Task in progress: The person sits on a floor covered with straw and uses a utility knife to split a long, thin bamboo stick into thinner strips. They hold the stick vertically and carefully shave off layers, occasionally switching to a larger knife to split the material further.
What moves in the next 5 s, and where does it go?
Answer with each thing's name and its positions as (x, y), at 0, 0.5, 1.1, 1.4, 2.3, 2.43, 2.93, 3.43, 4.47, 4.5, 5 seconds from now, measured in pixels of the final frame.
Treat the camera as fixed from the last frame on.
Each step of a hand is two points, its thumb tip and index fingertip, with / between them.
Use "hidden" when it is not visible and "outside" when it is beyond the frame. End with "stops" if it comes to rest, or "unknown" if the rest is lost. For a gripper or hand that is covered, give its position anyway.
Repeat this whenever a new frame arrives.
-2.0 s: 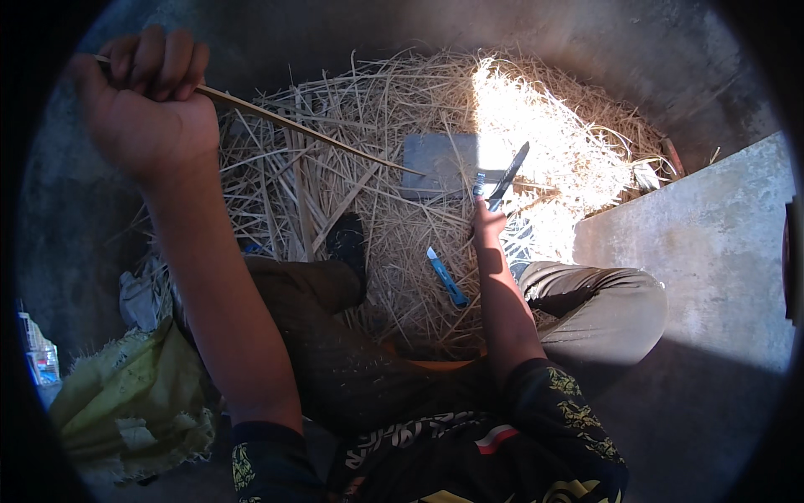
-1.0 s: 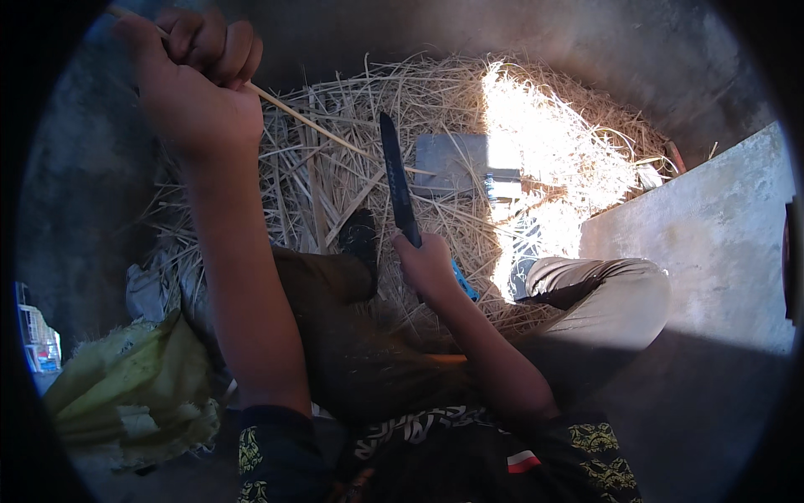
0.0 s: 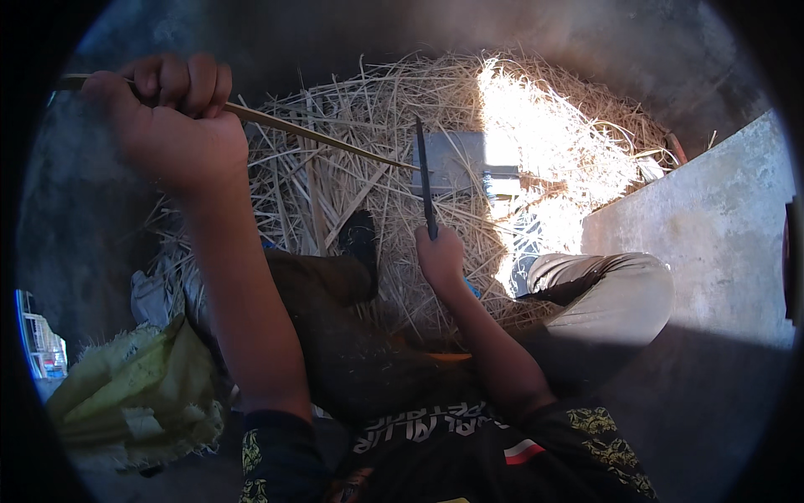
long thin bamboo strip: (254, 116) (237, 115) (248, 110) (243, 115) (233, 106) (229, 113) (232, 104) (233, 107) (444, 121) (451, 129) (485, 141)
large dark knife: (425, 182) (448, 162) (439, 161) (436, 161) (412, 171) (407, 165) (439, 203) (442, 233) stops
blue utility knife: (471, 287) (471, 287) (471, 287) (471, 287) (471, 287) (471, 287) (457, 270) (449, 261) (597, 72) (593, 69) (588, 82)
left hand: (91, 87)/(155, 84) (90, 89)/(161, 84) (91, 86)/(162, 85) (90, 92)/(158, 90) (94, 95)/(163, 93) (87, 105)/(159, 98) (93, 91)/(163, 87) (96, 88)/(165, 83) (322, 206)/(404, 181) (380, 215)/(443, 209) (392, 291)/(382, 297)
right hand: (421, 228)/(426, 243) (434, 214)/(435, 229) (419, 210)/(423, 223) (423, 210)/(427, 222) (407, 218)/(415, 229) (402, 214)/(406, 221) (429, 231)/(438, 238) (453, 276)/(461, 273) (543, 33)/(504, 54) (541, 36)/(508, 58) (545, 47)/(515, 79)

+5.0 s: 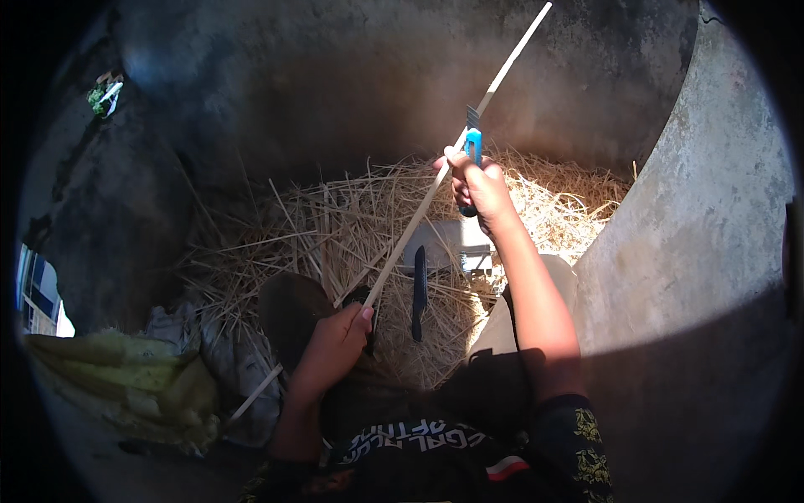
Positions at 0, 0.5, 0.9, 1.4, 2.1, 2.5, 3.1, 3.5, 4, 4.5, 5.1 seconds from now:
long thin bamboo strip: (420, 211) (367, 202) (351, 206) (338, 198) (353, 201) (353, 207) (366, 202) (388, 198) (429, 188) (367, 171) (362, 173)
blue utility knife: (471, 161) (396, 215) (370, 256) (361, 235) (378, 220) (373, 242) (372, 254) (414, 179) (462, 150) (370, 230) (375, 196)
left hand: (366, 310)/(361, 321) (348, 295)/(355, 319) (342, 301)/(353, 322) (336, 301)/(349, 325) (348, 322)/(358, 346) (356, 322)/(364, 347) (341, 316)/(344, 338) (357, 346)/(359, 361) (369, 363)/(368, 383) (339, 295)/(335, 310) (344, 296)/(343, 311)
right hand: (452, 146)/(441, 171) (391, 229)/(402, 226) (365, 237)/(383, 246) (367, 207)/(379, 223) (385, 211)/(398, 220) (384, 216)/(395, 225) (379, 237)/(394, 247) (418, 177)/(426, 192) (457, 153)/(456, 165) (375, 238)/(381, 234) (392, 198)/(394, 201)

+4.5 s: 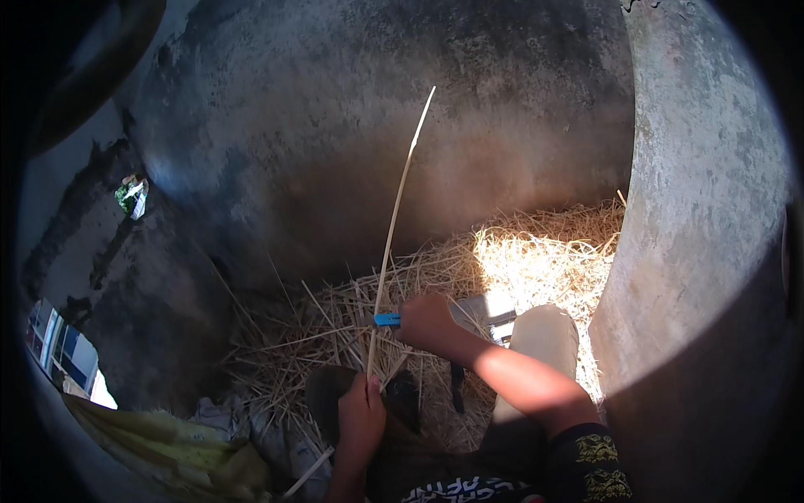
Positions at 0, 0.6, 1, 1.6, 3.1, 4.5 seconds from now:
long thin bamboo strip: (383, 270) (379, 273) (423, 277) (384, 274) (409, 282) (357, 303)
blue utility knife: (394, 321) (394, 291) (453, 232) (413, 295) (445, 259) (391, 343)
left hand: (375, 379)/(373, 392) (380, 380)/(381, 393) (393, 423)/(392, 434) (383, 419)/(387, 431) (395, 427)/(400, 437) (364, 405)/(377, 422)
right hand: (401, 327)/(407, 322) (412, 289)/(415, 290) (461, 246)/(462, 249) (415, 307)/(422, 306) (420, 269)/(424, 271) (386, 345)/(401, 343)

